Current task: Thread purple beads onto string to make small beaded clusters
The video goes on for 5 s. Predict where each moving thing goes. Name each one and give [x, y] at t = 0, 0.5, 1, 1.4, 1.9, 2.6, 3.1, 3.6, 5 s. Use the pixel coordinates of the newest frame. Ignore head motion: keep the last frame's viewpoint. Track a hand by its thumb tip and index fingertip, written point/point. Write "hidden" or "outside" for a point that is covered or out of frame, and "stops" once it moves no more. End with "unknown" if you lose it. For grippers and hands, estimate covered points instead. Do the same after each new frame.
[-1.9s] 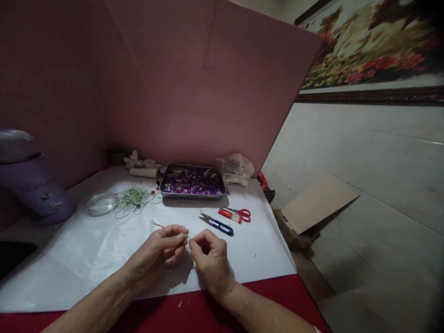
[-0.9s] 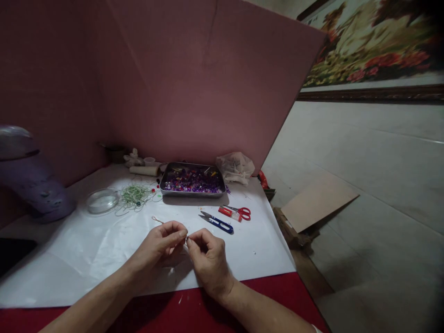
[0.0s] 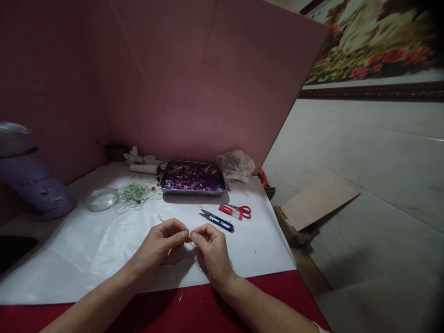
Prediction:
left hand: [192, 230]/[186, 237] [192, 231]/[186, 238] [187, 225]/[184, 233] [191, 228]/[182, 242] [190, 227]/[185, 239] [186, 223]/[184, 234] [189, 230]/[184, 238] [193, 235]/[191, 230] [188, 227]/[187, 232]

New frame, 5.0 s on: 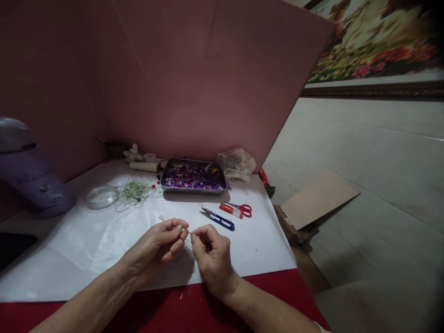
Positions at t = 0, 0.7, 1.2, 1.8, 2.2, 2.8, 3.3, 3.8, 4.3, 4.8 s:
left hand: [189, 225]/[188, 230] [187, 226]/[184, 240] [187, 228]/[182, 239] [189, 229]/[186, 237] [189, 231]/[186, 238] [190, 232]/[187, 238] [190, 233]/[186, 235] [190, 235]/[186, 227] [190, 234]/[185, 228] [189, 230]/[185, 237]

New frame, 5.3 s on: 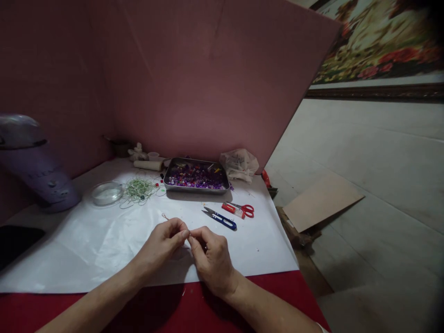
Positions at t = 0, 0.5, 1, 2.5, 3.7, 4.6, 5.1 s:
thin tan string: [189, 232] [189, 231] [189, 231] [191, 232] [176, 209] stops
left hand: [193, 230]/[186, 238] [190, 219]/[183, 233] [191, 222]/[183, 236] [193, 224]/[188, 232] [151, 194]/[147, 194] [131, 189]/[128, 190] [132, 189]/[127, 190]
right hand: [193, 238]/[186, 240] [193, 236]/[190, 238] [192, 237]/[190, 239] [194, 239]/[194, 243] [205, 221]/[206, 226] [210, 223]/[203, 226] [214, 222]/[208, 224]

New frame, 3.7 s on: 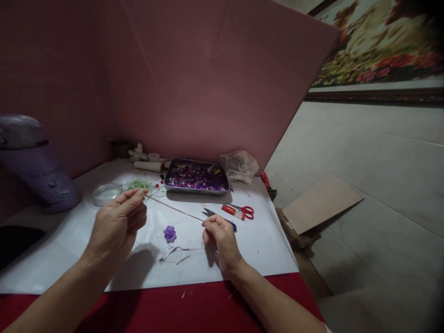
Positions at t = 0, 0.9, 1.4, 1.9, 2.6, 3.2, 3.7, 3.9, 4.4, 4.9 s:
thin tan string: [177, 210] [175, 211] [177, 210] [186, 223] [195, 223] [195, 229] [191, 225] [189, 221] [185, 216] [187, 245]
left hand: [152, 195]/[148, 195] [132, 190]/[129, 191] [133, 190]/[128, 191] [170, 201]/[172, 198] [189, 222]/[183, 232] [189, 228]/[189, 235] [184, 227]/[177, 236] [175, 216]/[168, 225] [160, 207]/[151, 217] [196, 243]/[185, 252]
right hand: [206, 223]/[206, 227] [210, 225]/[203, 227] [215, 223]/[208, 225] [213, 222]/[206, 222] [207, 224]/[202, 225] [196, 237]/[191, 221] [204, 225]/[202, 228] [210, 224]/[207, 227] [210, 225]/[208, 229] [181, 255]/[181, 224]

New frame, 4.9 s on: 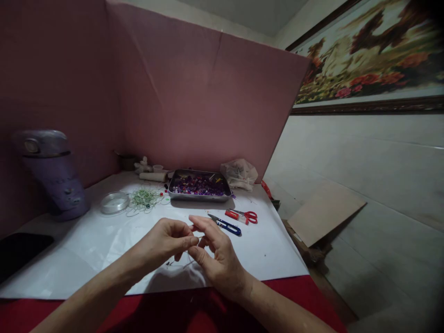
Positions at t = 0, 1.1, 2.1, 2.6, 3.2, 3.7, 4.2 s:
thin tan string: [195, 240] [199, 230] [198, 231] [199, 232] [199, 234] [198, 232] [199, 245]
left hand: [203, 237]/[193, 248] [199, 227]/[195, 226] [197, 224]/[192, 233] [200, 227]/[195, 234] [202, 228]/[199, 235] [200, 226]/[196, 235] [204, 229]/[207, 236]
right hand: [190, 248]/[189, 219] [200, 231]/[200, 239] [199, 234]/[200, 241] [200, 233]/[203, 239] [197, 234]/[200, 242] [203, 230]/[199, 235] [201, 229]/[195, 231]

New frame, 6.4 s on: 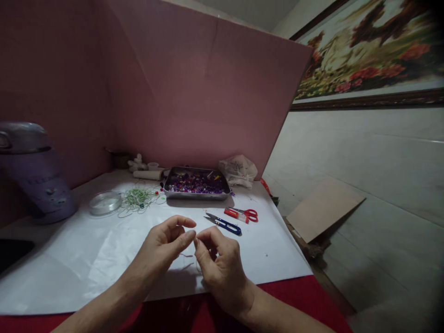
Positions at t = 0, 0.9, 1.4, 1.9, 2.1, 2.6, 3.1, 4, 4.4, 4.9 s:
left hand: [198, 228]/[196, 230] [185, 226]/[187, 226] [193, 231]/[194, 232] [195, 232]/[195, 237] stops
right hand: [198, 243]/[195, 250] [199, 238]/[196, 244] [197, 244]/[193, 247] [198, 243]/[195, 248] [198, 244]/[196, 249] [199, 243]/[196, 249] [198, 244]/[195, 248] [199, 244]/[196, 250] [199, 244]/[197, 251] [198, 243]/[195, 238]

